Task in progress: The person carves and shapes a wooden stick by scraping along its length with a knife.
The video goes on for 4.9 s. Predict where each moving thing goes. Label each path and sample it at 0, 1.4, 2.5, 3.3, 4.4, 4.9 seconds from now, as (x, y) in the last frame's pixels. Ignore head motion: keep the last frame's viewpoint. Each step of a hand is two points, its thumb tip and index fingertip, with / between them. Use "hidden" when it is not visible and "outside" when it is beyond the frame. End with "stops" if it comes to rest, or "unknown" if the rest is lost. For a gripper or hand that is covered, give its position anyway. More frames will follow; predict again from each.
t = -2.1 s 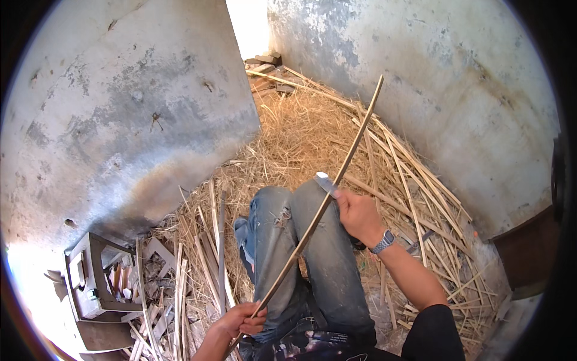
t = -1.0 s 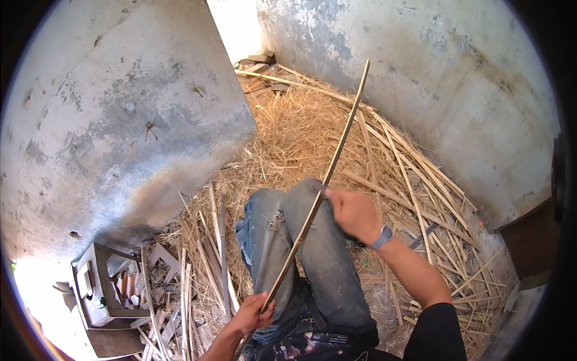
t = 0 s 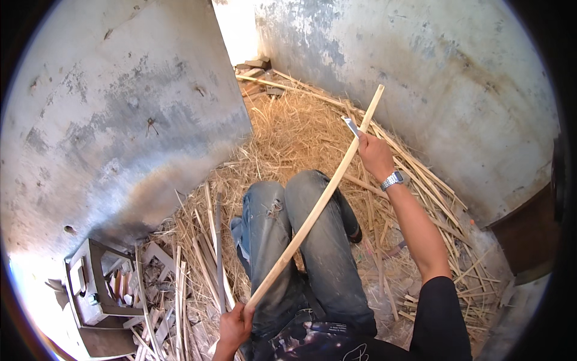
long flat bamboo stick: (320, 206) (321, 191) (323, 179) (313, 197) (287, 139) (200, 127)
knife with pink handle: (358, 134) (328, 207) (314, 204) (348, 145) (335, 201) (313, 226)
left hand: (254, 307)/(246, 312) (280, 284)/(274, 288) (280, 270)/(275, 268) (246, 301)/(242, 298) (270, 258)/(273, 253) (287, 226)/(281, 211)
right hand: (361, 134)/(364, 146) (330, 209)/(340, 219) (318, 203)/(328, 216) (349, 146)/(351, 160) (319, 211)/(324, 208) (293, 242)/(294, 220)

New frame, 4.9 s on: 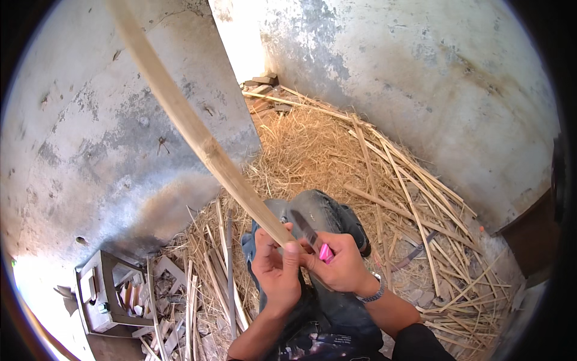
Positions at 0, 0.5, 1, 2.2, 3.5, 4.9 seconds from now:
long flat bamboo stick: (209, 152) (254, 241) (282, 273) (304, 249) (305, 253) (303, 260)
knife with pink handle: (316, 243) (355, 246) (360, 195) (316, 242) (312, 251) (312, 242)
left hand: (291, 244)/(285, 229) (250, 238)/(238, 223) (277, 279)/(275, 281) (298, 262)/(306, 273) (295, 274)/(304, 284) (293, 291)/(299, 302)
right hand: (297, 258)/(298, 237) (365, 252)/(348, 245) (357, 211)/(359, 200) (317, 245)/(333, 246) (310, 258)/(330, 257) (313, 240)/(333, 242)

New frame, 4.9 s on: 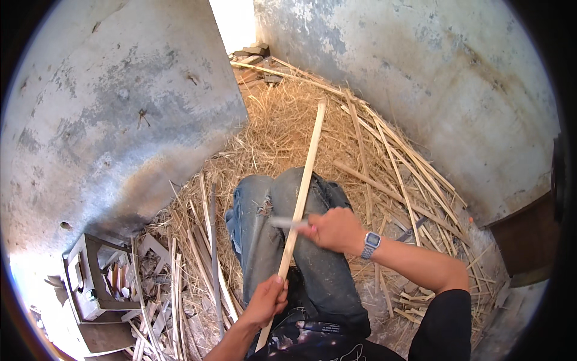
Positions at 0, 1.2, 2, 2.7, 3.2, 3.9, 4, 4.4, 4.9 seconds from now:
long flat bamboo stick: (290, 244) (289, 264) (292, 262) (285, 274) (286, 267) stops
knife with pink handle: (300, 225) (320, 197) (307, 240) (337, 159) (352, 148) (348, 139) (355, 130) (351, 142) (327, 176)
left hand: (279, 277)/(286, 289) (265, 303)/(267, 315) (274, 297)/(275, 309) (260, 322)/(261, 331) (256, 316)/(257, 326) (259, 315)/(261, 328) (259, 315)/(261, 328) (255, 318)/(258, 329) (256, 316)/(262, 325)
right hand: (301, 223)/(323, 225) (317, 203)/(335, 212) (306, 243)/(327, 248) (334, 162)/(350, 174) (357, 151)/(360, 159) (340, 145)/(348, 154) (347, 136)/(352, 145) (353, 138)/(356, 152) (332, 169)/(337, 181)

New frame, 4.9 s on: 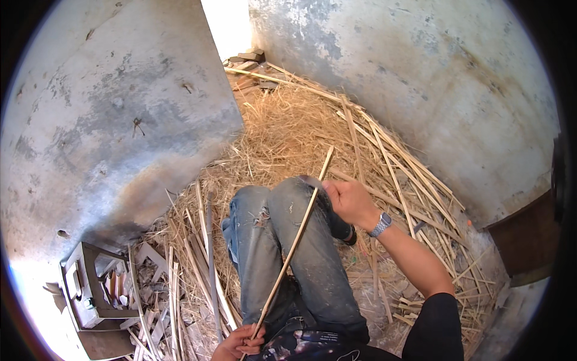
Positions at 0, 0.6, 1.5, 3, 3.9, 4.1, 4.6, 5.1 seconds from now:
long flat bamboo stick: (281, 275) (282, 273) (296, 245) (295, 252) (300, 242) (298, 242) (287, 262) (295, 247)
knife with pink handle: (324, 186) (340, 164) (303, 243) (329, 172) (308, 244) (314, 223) (337, 146) (305, 249)
left hand: (254, 325)/(260, 334) (254, 321)/(256, 331) (276, 280)/(279, 294) (275, 286)/(280, 298) (289, 266)/(292, 280) (286, 270)/(288, 282) (272, 295)/(269, 303) (285, 270)/(287, 283)
right hand: (329, 179)/(333, 190) (337, 167)/(340, 179) (306, 239)/(319, 244) (333, 173)/(335, 183) (311, 243)/(323, 252) (319, 222)/(328, 231) (340, 149)/(342, 164) (310, 244)/(322, 251)

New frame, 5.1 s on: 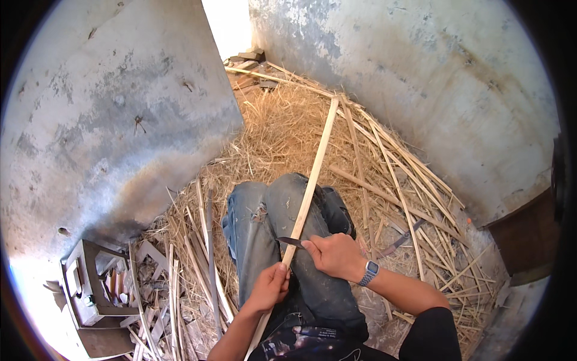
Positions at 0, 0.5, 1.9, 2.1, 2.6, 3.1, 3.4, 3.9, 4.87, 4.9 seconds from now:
knife with pink handle: (303, 244) (322, 150) (295, 226) (328, 167) (320, 206) (326, 194) (313, 236) (305, 237) (314, 204) (319, 189)
left hand: (283, 265)/(285, 278) (274, 277)/(279, 294) (272, 269)/(275, 286) (275, 268)/(279, 286) (278, 272)/(285, 286) (277, 272)/(283, 287) (281, 268)/(288, 283) (285, 262)/(294, 278) (283, 267)/(291, 283) (283, 267)/(291, 283)
right hand: (307, 239)/(320, 246) (325, 150)/(329, 162) (303, 215)/(311, 220) (322, 179)/(327, 186) (304, 220)/(324, 220) (318, 201)/(328, 208) (310, 240)/(318, 236) (305, 241)/(321, 239) (311, 208)/(325, 206) (311, 208)/(325, 206)

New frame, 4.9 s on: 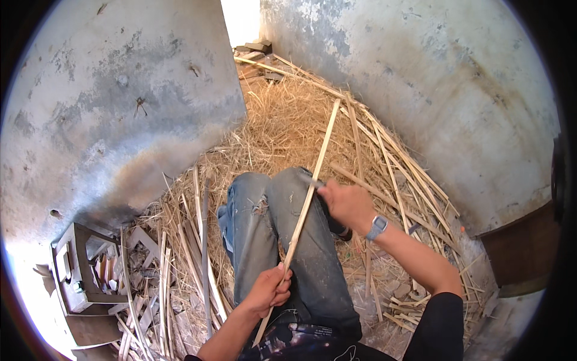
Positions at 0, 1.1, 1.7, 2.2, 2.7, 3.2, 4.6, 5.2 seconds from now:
long flat bamboo stick: (296, 236) (295, 236) (288, 243) (282, 249) (273, 259) (266, 256) (289, 234) (292, 210)
knife with pink handle: (322, 187) (319, 184) (318, 192) (322, 185) (348, 144) (361, 129) (328, 157) (315, 223)
left hand: (281, 263)/(288, 279) (280, 261)/(287, 277) (270, 272)/(276, 289) (259, 285)/(265, 301) (244, 299)/(248, 314) (239, 299)/(245, 314) (277, 254)/(282, 272) (282, 232)/(288, 250)
right hand: (312, 204)/(326, 204) (309, 200)/(326, 202) (316, 196)/(327, 199) (327, 183)/(332, 188) (338, 158)/(341, 160) (362, 126)/(365, 139) (331, 156)/(331, 164) (314, 221)/(321, 230)

